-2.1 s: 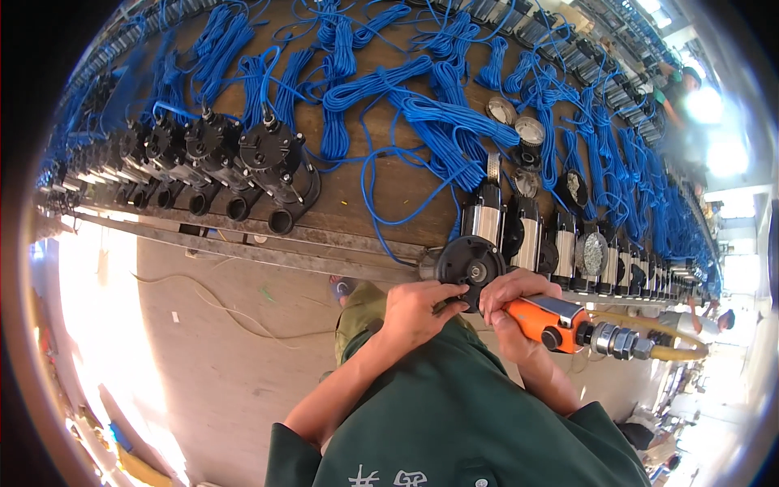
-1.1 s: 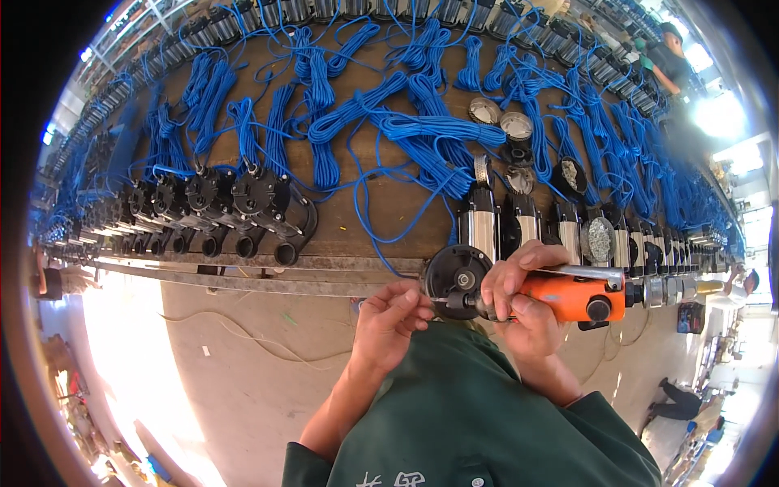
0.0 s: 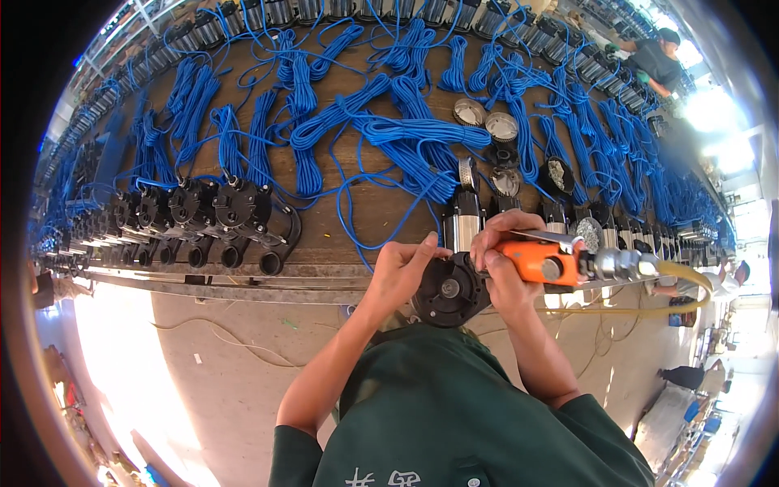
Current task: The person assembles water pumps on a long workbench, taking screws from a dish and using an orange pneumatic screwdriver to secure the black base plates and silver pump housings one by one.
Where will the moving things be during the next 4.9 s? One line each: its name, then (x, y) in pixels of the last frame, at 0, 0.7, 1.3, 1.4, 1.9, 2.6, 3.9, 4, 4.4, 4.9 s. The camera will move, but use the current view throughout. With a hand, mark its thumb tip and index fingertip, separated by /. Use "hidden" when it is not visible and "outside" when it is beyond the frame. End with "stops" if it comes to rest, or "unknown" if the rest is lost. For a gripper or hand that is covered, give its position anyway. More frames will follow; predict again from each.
orange pneumatic screwdriver: (536, 262) (507, 243) (564, 266) (572, 270) (592, 286) (564, 330) (564, 305) (562, 301) (554, 287) (557, 286)
small silver screws: hidden hidden (391, 273) (407, 277) (437, 283) hidden (422, 312) (417, 311) (418, 301) (416, 291)
left hand: (433, 241)/(439, 264) (433, 272)/(433, 250) (381, 270)/(394, 259) (391, 272)/(405, 264) (421, 272)/(433, 275) (465, 330)/(471, 310) (389, 300)/(415, 301) (389, 298)/(416, 301) (396, 289)/(414, 283) (401, 279)/(421, 280)
right hand: (487, 254)/(500, 225) (460, 247)/(463, 221) (508, 262)/(523, 220) (519, 271)/(530, 226) (542, 288)/(554, 246) (522, 325)/(536, 305) (513, 308)/(523, 272) (506, 305)/(518, 270) (498, 291)/(511, 254) (503, 284)/(516, 251)

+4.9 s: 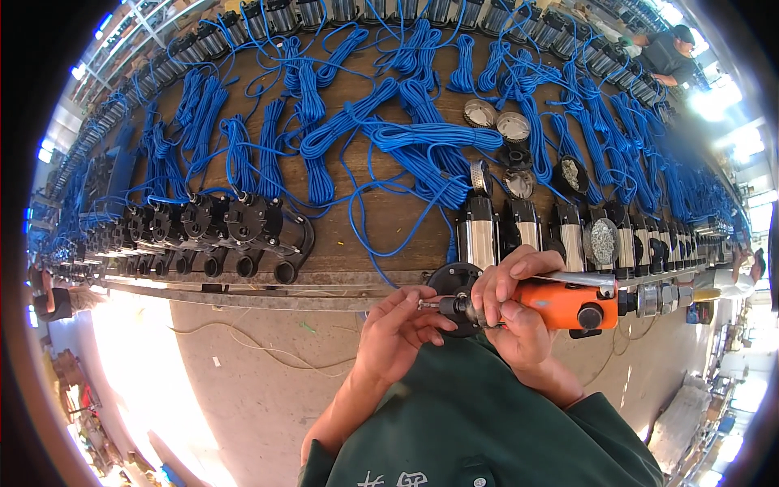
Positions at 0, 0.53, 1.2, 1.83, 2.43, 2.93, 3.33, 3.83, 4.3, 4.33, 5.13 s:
orange pneumatic screwdriver: (562, 304) (547, 302) (502, 306) (555, 306) (590, 307) (591, 307) (565, 312) (560, 311) (593, 342) (593, 344) (596, 309)
water pump with black base plate: (458, 297) (458, 297) (453, 300) (464, 300) (464, 300) (466, 290) (473, 298) (469, 297) (512, 289) (512, 289) (518, 285)
round silver strainer cover: (478, 177) (478, 177) (478, 177) (478, 177) (478, 177) (478, 177) (478, 177) (478, 177) (482, 179) (482, 181) (494, 287)
small silver screws: (425, 303) (437, 291) hidden hidden (448, 286) hidden hidden hidden hidden hidden hidden
left hand: (410, 291)/(430, 292) (427, 295)/(438, 290) (435, 310)/(432, 280) (409, 285)/(421, 274) (434, 277)/(452, 271) (486, 316)/(502, 293) (476, 317)/(471, 261) (470, 310)/(460, 262) (471, 190)/(485, 175) (474, 189)/(488, 171) (498, 315)/(513, 260)
right hand: (507, 303)/(520, 268) (492, 293)/(507, 266) (452, 300)/(458, 279) (500, 298)/(512, 265) (540, 298)/(562, 267) (551, 296)/(568, 275) (525, 302)/(534, 285) (524, 303)/(531, 283) (561, 324)/(575, 308) (562, 325)/(576, 309) (576, 301)/(584, 283)

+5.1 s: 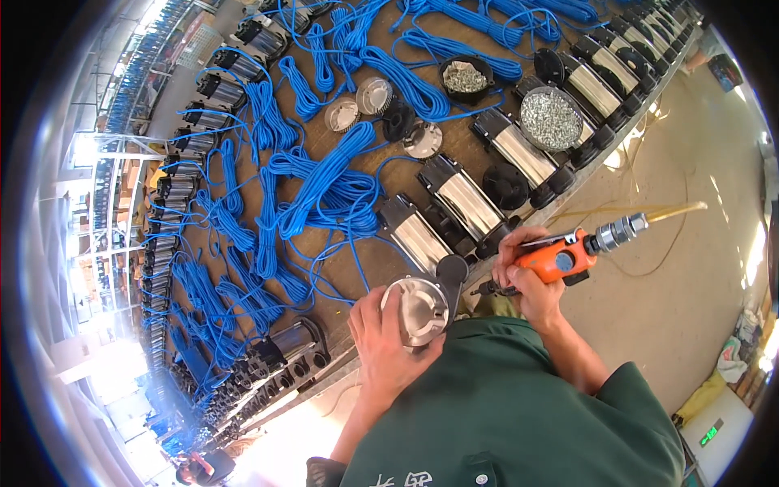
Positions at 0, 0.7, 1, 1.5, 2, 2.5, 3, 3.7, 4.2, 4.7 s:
orange pneumatic screwdriver: (551, 261) (543, 263) (560, 259) (620, 284) (638, 268) (629, 254) (651, 243) (553, 275) (522, 263) (490, 285)
small silver screws: hidden hidden hidden hidden hidden hidden (466, 72) (404, 296) hidden hidden
left hand: (434, 335)/(399, 290) (446, 331)/(418, 285) (448, 319)/(423, 266) (495, 72)/(500, 66) (456, 81)/(458, 77) (465, 85)/(458, 83) (466, 73)/(465, 84) (392, 297)/(405, 290) (409, 303)/(395, 287) (405, 319)/(385, 300)
right hand: (512, 272)/(510, 242) (510, 277)/(509, 252) (528, 272)/(529, 247) (588, 284)/(596, 262) (615, 265)/(621, 250) (608, 255)/(613, 239) (622, 239)/(630, 220) (501, 284)/(496, 234) (475, 278)/(472, 247) (442, 299)/(434, 286)

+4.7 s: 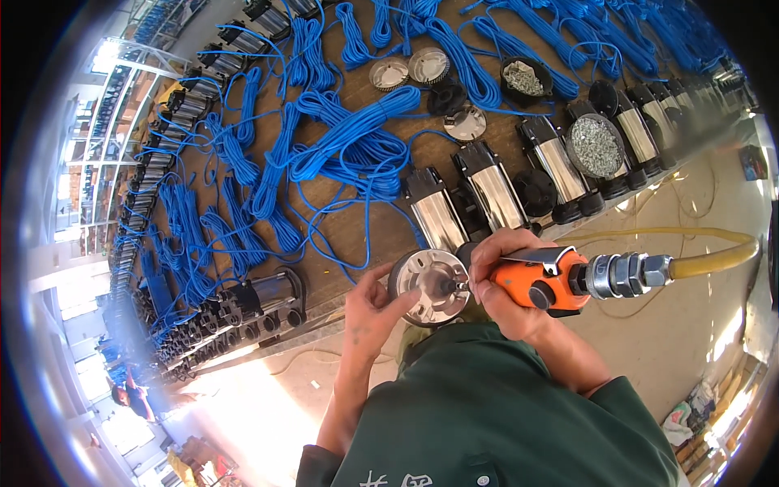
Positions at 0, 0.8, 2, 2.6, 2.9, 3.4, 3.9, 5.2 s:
orange pneumatic screwdriver: (537, 280) (576, 284) (520, 221) (499, 229) (559, 261) (576, 289) (533, 297) (467, 182)
water pump with black base plate: (433, 287) (434, 290) (434, 290) (434, 290) (434, 290) (434, 290) (430, 289) (424, 301)
round silver strainer cover: (432, 286) (433, 288) (433, 288) (433, 288) (433, 288) (433, 288) (433, 285) (409, 309)
small silver screws: hidden (363, 302) (423, 256) (415, 272) (411, 281) (422, 303) (425, 300) hidden
left hand: (413, 296)/(393, 270) (359, 306)/(364, 285) (414, 258)/(424, 254) (384, 264)/(390, 263) (394, 282)/(401, 281) (404, 298)/(409, 304) (434, 324)/(420, 285) (428, 338)/(425, 289)
right hand: (482, 283)/(482, 267) (511, 289)/(521, 244) (456, 234)/(460, 202) (441, 241)/(438, 207) (494, 280)/(481, 211) (522, 304)/(514, 247) (484, 306)/(485, 265) (450, 170)/(450, 182)

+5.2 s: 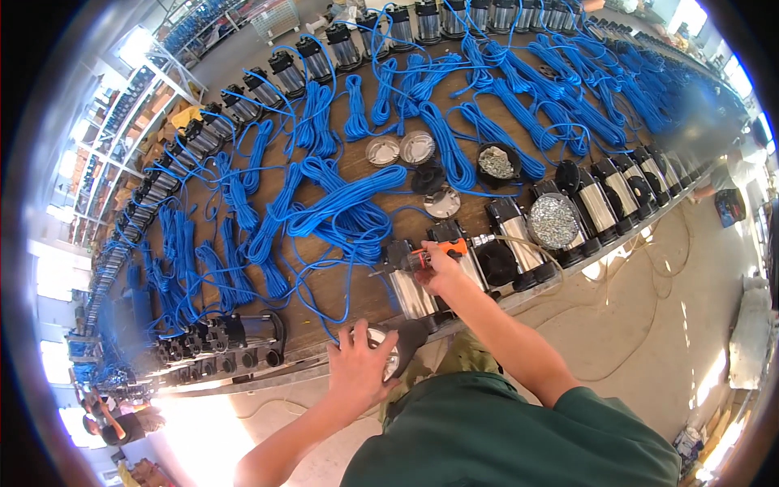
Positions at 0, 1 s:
orange pneumatic screwdriver: (438, 253) (363, 291)
water pump with black base plate: (392, 348) (299, 316)
left hand: (394, 380)/(394, 337) (328, 347)/(329, 344)
right hand: (425, 242)/(424, 253) (282, 348)/(273, 307)

